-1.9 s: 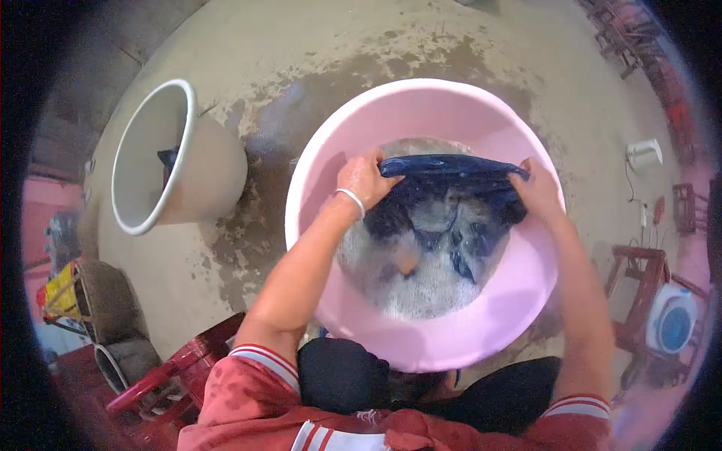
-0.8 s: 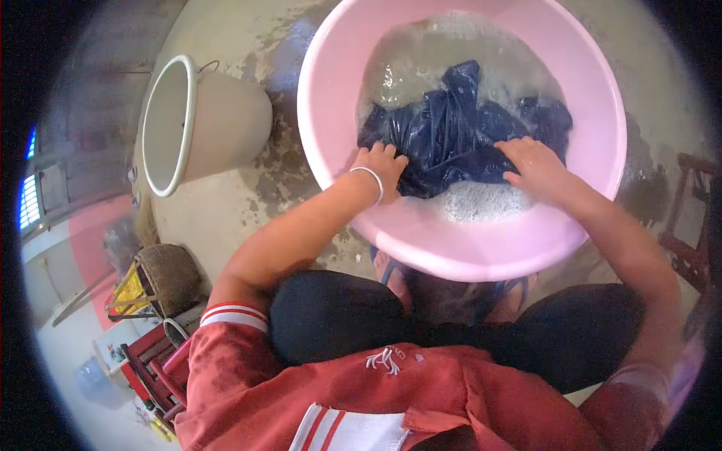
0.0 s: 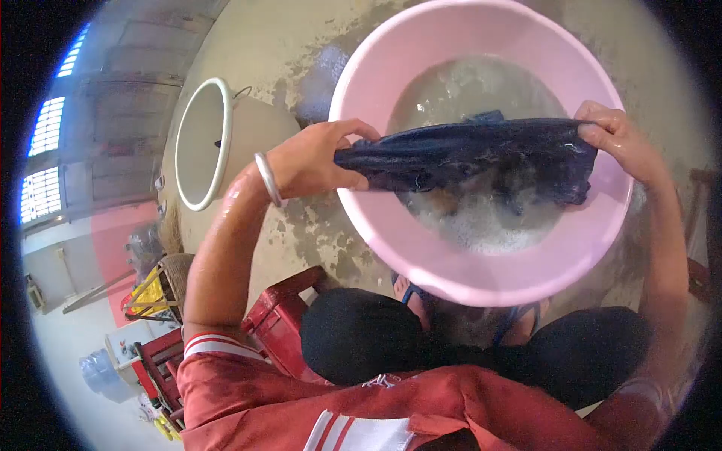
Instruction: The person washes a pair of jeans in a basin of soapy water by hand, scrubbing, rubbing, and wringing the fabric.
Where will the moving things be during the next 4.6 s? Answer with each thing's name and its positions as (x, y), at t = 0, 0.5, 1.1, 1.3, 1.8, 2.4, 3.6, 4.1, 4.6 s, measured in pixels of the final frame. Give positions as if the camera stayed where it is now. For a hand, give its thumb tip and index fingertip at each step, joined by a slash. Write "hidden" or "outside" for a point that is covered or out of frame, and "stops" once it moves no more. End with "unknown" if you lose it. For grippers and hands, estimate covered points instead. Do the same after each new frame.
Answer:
dark blue jeans: (474, 156) (481, 126) (481, 138) (478, 138) (469, 143) (492, 141) (486, 127) (475, 154) (470, 130)
left hand: (362, 182)/(365, 148) (388, 98)/(374, 80) (432, 145)/(404, 124) (432, 158)/(408, 130) (413, 148)/(402, 139) (429, 113)/(440, 119) (438, 103)/(446, 109) (432, 98)/(446, 102) (418, 77)/(428, 83)
right hand: (581, 145)/(580, 145) (554, 76)/(555, 62) (551, 166)/(546, 149) (550, 159)/(547, 148) (495, 118)/(496, 103) (433, 115)/(437, 113) (418, 88)/(427, 100) (415, 87)/(430, 98) (457, 72)/(470, 80)

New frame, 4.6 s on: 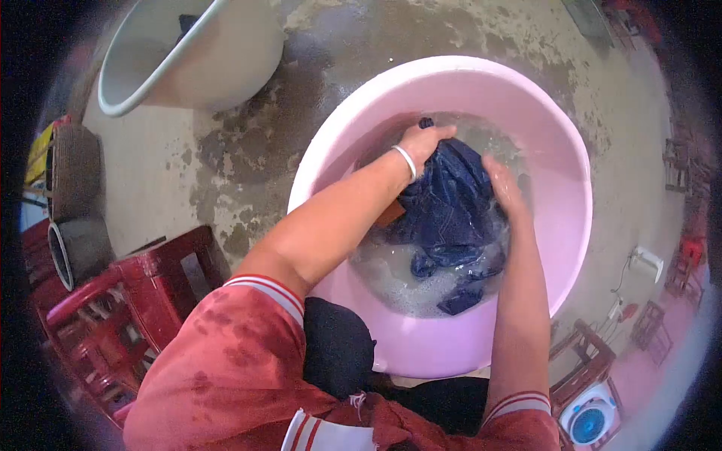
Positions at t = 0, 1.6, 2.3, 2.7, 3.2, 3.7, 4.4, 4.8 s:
dark blue jeans: (451, 209) (437, 230) (423, 245) (442, 210) (447, 218) (435, 210) (433, 213) (423, 241)
left hand: (455, 130)/(454, 139) (461, 158)/(460, 173) (450, 159)/(448, 163) (439, 131)/(448, 143) (462, 134)/(456, 152) (445, 165)/(450, 161) (439, 149)/(434, 158) (454, 158)/(463, 170)
right hand: (486, 152)/(484, 160) (468, 162)/(473, 167) (430, 162)/(430, 166) (492, 147)/(492, 149) (508, 158)/(502, 164) (503, 174)/(508, 172) (479, 163)/(493, 166) (463, 161)/(465, 163)

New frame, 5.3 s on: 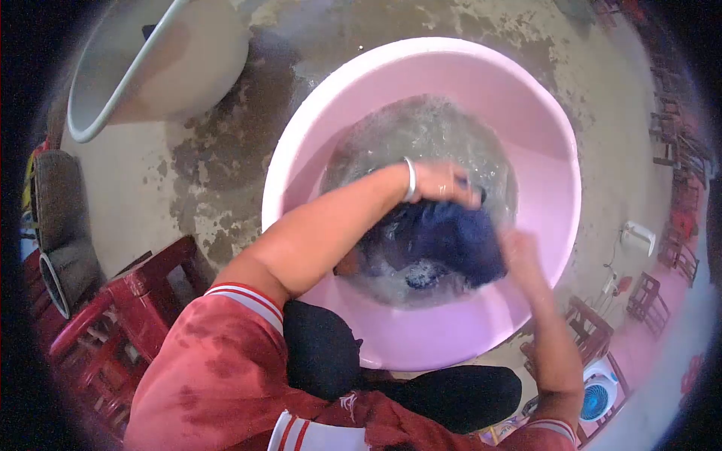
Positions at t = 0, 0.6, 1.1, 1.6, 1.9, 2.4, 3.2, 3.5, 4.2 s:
dark blue jeans: (440, 237) (425, 210) (434, 212) (419, 203) (445, 214) (416, 212) (428, 214) (420, 219) (428, 213)
left hand: (476, 205)/(463, 196) (439, 149)/(444, 158) (447, 139)/(454, 158) (424, 152)/(429, 158) (435, 146)/(448, 160) (433, 171)/(418, 132) (459, 137)/(459, 149) (422, 187)/(432, 162) (438, 134)/(441, 150)
right hand: (503, 227)/(499, 238) (471, 161)/(470, 155) (488, 122)/(489, 132) (495, 182)/(493, 165) (395, 191)/(399, 193) (455, 178)/(463, 155) (483, 165)/(489, 165) (475, 184)/(486, 166) (481, 143)/(483, 149)

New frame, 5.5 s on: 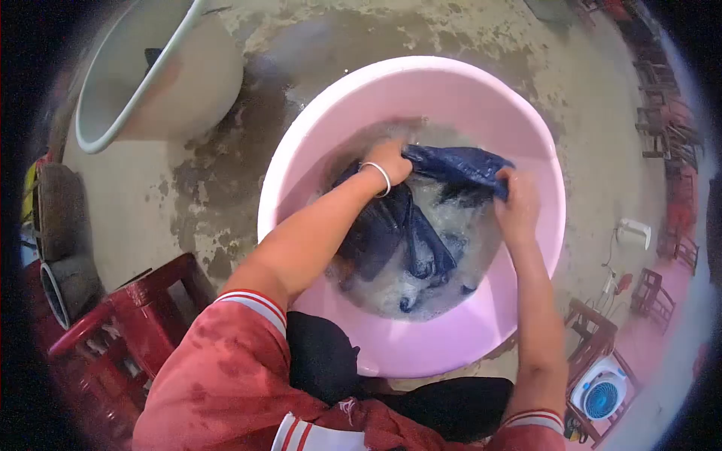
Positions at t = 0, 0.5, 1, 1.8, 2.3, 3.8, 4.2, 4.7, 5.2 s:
dark blue jeans: (406, 209) (402, 221) (395, 231) (384, 250) (404, 223) (385, 240) (400, 222) (383, 247) (403, 227)
left hand: (404, 163)/(404, 146) (424, 171)/(414, 164) (421, 145)/(429, 160) (416, 170)/(419, 167) (411, 171)/(397, 146) (415, 149)/(425, 157) (401, 147)/(403, 146) (411, 152)/(418, 162) (409, 152)/(401, 152)
right hand: (495, 196)/(502, 176) (471, 198)/(477, 171) (421, 151)/(430, 155) (396, 170)/(406, 171) (465, 200)/(479, 193) (403, 145)/(406, 153) (445, 186)/(453, 171) (389, 171)/(392, 181) (438, 195)/(447, 182)

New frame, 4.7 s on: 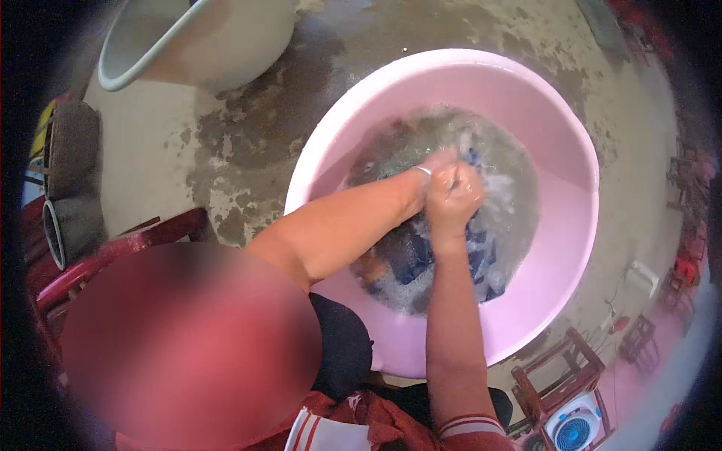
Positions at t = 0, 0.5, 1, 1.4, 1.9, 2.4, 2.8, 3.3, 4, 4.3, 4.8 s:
dark blue jeans: (415, 242) (433, 223) (418, 241) (447, 225) (435, 238) (430, 242) (425, 240) (423, 252) (424, 253) (428, 251) (431, 248)
left hand: (462, 150)/(466, 161) (456, 148)/(446, 146) (467, 137)/(476, 157) (462, 164)/(458, 137) (480, 139)/(484, 153) (482, 145)/(487, 158) (442, 150)/(433, 134) (457, 150)/(464, 162) (446, 127)/(454, 141) (464, 153)/(475, 165) (441, 147)/(434, 152)
right hand: (441, 166)/(442, 176) (474, 197)/(485, 186) (466, 157)/(468, 161) (498, 212)/(517, 202) (484, 195)/(478, 175) (510, 155)/(508, 155) (494, 181)/(504, 171) (462, 165)/(461, 168) (431, 204)/(437, 190) (472, 144)/(474, 151) (460, 169)/(459, 163)

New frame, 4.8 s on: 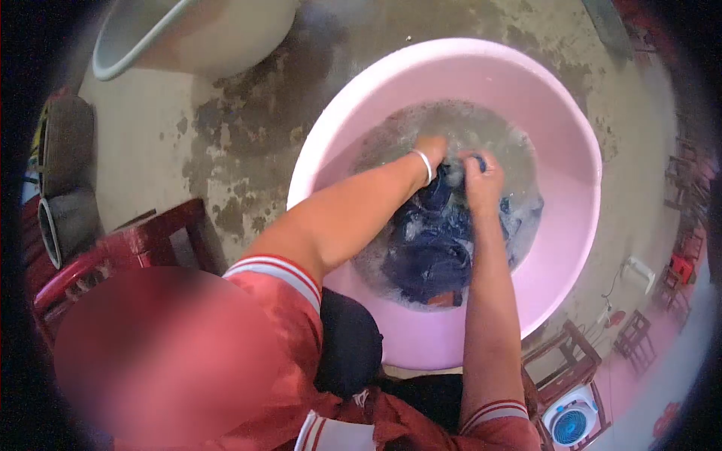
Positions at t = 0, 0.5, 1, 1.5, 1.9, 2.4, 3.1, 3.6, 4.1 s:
dark blue jeans: (434, 239) (451, 224) (449, 239) (453, 222) (431, 245) (431, 242) (442, 238) (436, 239) (450, 232)
left hand: (445, 137)/(437, 142) (483, 139)/(469, 141) (455, 178)/(447, 169) (449, 135)/(457, 119) (453, 123)/(462, 134) (432, 126)/(435, 129) (437, 129)/(434, 135) (466, 126)/(471, 138) (472, 130)/(469, 140)
right hand: (466, 159)/(465, 153) (529, 138)/(530, 138) (485, 210)/(492, 214) (503, 155)/(504, 153) (459, 134)/(458, 144) (447, 160)/(443, 158) (473, 150)/(478, 138) (478, 116)/(474, 128) (488, 163)/(481, 153)

